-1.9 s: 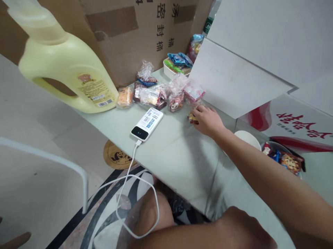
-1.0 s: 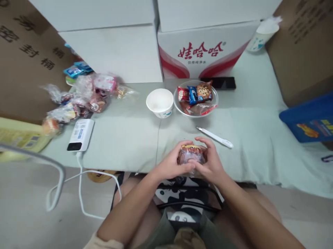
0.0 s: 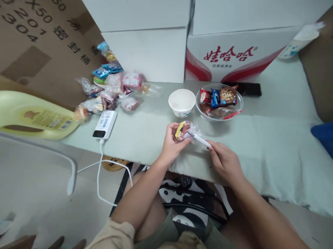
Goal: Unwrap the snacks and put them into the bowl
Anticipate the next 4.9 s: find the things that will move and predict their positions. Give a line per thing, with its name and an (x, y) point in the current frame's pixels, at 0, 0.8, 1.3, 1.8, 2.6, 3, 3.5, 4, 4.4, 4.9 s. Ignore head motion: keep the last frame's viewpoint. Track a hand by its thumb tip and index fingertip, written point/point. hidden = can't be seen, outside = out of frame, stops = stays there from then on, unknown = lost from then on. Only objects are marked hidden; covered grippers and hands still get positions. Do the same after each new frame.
yellow and brown snack packet: (183, 130) (181, 133) (194, 143) (201, 135) (197, 143) (205, 149) (232, 135) (205, 107) stops
clear plastic wrap: (189, 131) (187, 136) (187, 139) (198, 136) (186, 152) (194, 160) (197, 159) (193, 154) (187, 149) (193, 158)
white utility knife: (203, 142) (227, 137) stops
left hand: (190, 139)/(177, 126) (189, 144)/(187, 135) (180, 131)/(178, 130) (174, 137)/(171, 123) (177, 140)/(171, 133) (196, 141)/(185, 141) (179, 135)/(173, 135) (178, 135)/(173, 136) (172, 132)/(170, 128) (167, 125)/(166, 123)
right hand: (208, 147)/(201, 143) (220, 141)/(216, 134) (208, 146)/(206, 145) (225, 144)/(233, 131) (204, 154)/(202, 142) (203, 154)/(202, 138) (227, 141)/(230, 128) (209, 107)/(208, 98) (203, 181)/(196, 161) (233, 191)/(227, 190)

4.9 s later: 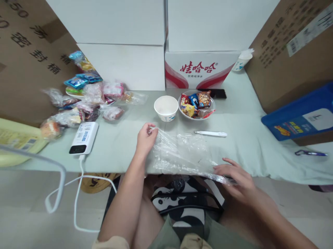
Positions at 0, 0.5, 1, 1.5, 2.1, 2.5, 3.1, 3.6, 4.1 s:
clear plastic wrap: (185, 156) (183, 151) (184, 145) (200, 144) (194, 145) (190, 147) stops
left hand: (158, 129)/(155, 127) (164, 170)/(164, 170) (155, 140)/(150, 144) (163, 141)/(159, 133) (173, 155)/(172, 151) (161, 135)/(159, 141) (163, 137)/(162, 145) (164, 138)/(163, 141) (164, 138)/(165, 134)
right hand: (221, 177)/(217, 177) (212, 155)/(212, 157) (214, 147)/(213, 151) (234, 141)/(230, 142) (218, 145)/(216, 138) (219, 140)/(216, 150) (219, 137)/(218, 139) (218, 136)/(218, 137) (216, 137)/(217, 130)

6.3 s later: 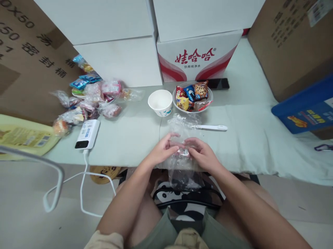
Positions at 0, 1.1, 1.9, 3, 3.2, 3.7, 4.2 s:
clear plastic wrap: (182, 149) (182, 145) (182, 145) (156, 103) (153, 106) (154, 105) (155, 103)
clear round bowl of snacks: (193, 98) (193, 98) (193, 98) (193, 98) (193, 98) (193, 99) (242, 81)
left hand: (183, 149)/(180, 138) (181, 146)/(183, 145) (177, 144)/(174, 141) (149, 125)/(155, 115) (149, 124)/(156, 119) (155, 123)/(159, 125) (166, 123)/(169, 127)
right hand: (186, 150)/(183, 145) (185, 144)/(186, 129) (190, 144)/(191, 142) (162, 110)/(164, 107) (160, 106)/(160, 103) (207, 101)/(204, 102) (260, 93)/(250, 93)

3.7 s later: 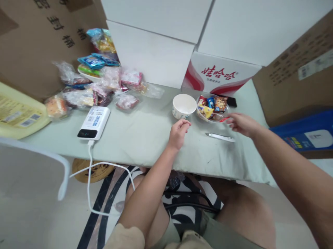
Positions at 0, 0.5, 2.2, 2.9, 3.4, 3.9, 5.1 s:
clear round bowl of snacks: (213, 109) (254, 103) hidden hidden hidden hidden hidden
brown snack packet: (127, 102) (127, 102) (131, 115) (156, 122) hidden hidden (174, 131)
clear plastic wrap: (126, 102) (126, 102) (130, 115) (157, 122) hidden hidden (176, 131)
white square bowl: (92, 73) (92, 73) (92, 73) (92, 73) (93, 70) (77, 61) (245, 80)
left hand: (189, 124)/(190, 126) (197, 126)/(197, 130) (191, 143)/(187, 141) (151, 118)/(150, 118) unknown
right hand: (228, 114)/(225, 114) (265, 117)/(260, 115) (134, 118)/(127, 115) (127, 103)/(124, 102) (83, 82)/(87, 82) (75, 65)/(80, 63) (258, 98)/(242, 83)

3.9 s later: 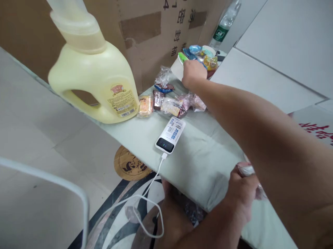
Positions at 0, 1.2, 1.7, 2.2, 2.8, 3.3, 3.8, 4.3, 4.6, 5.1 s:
white utility knife: (309, 213) (309, 213) (309, 213) (313, 220) (313, 218) (329, 225) stops
brown snack packet: hidden (263, 182) (281, 188) (269, 182) (274, 187) (294, 218) (287, 213) (292, 211) (278, 204) (294, 213)
clear plastic wrap: hidden (272, 187) (298, 195) (286, 189) (295, 195) (322, 231) (325, 230) outside (309, 222) outside
white square bowl: (183, 68) outside (327, 191) outside stops
right hand: (185, 73)/(186, 71) outside outside/(326, 209) (329, 235)/(317, 228) outside/(314, 224) outside outside outside (321, 247)/(308, 238) outside

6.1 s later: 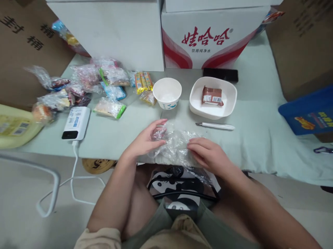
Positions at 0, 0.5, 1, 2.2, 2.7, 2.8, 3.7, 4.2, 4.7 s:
clear plastic wrap: (177, 149) (182, 141) (184, 142) (183, 155) (193, 160) (189, 149) (183, 139) (185, 145) (189, 144)
left hand: (165, 139)/(164, 120) (167, 145)/(171, 148) (170, 148)/(175, 130) (164, 133)/(162, 126) (161, 117)/(177, 122) (172, 124)/(184, 129) (173, 130)/(172, 129) (175, 137)/(175, 126) (170, 135)/(172, 135)
right hand: (196, 148)/(188, 147) (201, 140)/(196, 138) (199, 143)/(196, 133) (232, 133)/(230, 131) (193, 145)/(196, 147) (194, 138)/(198, 140) (200, 138)/(198, 130) (195, 140)/(196, 138) (209, 136)/(200, 139)

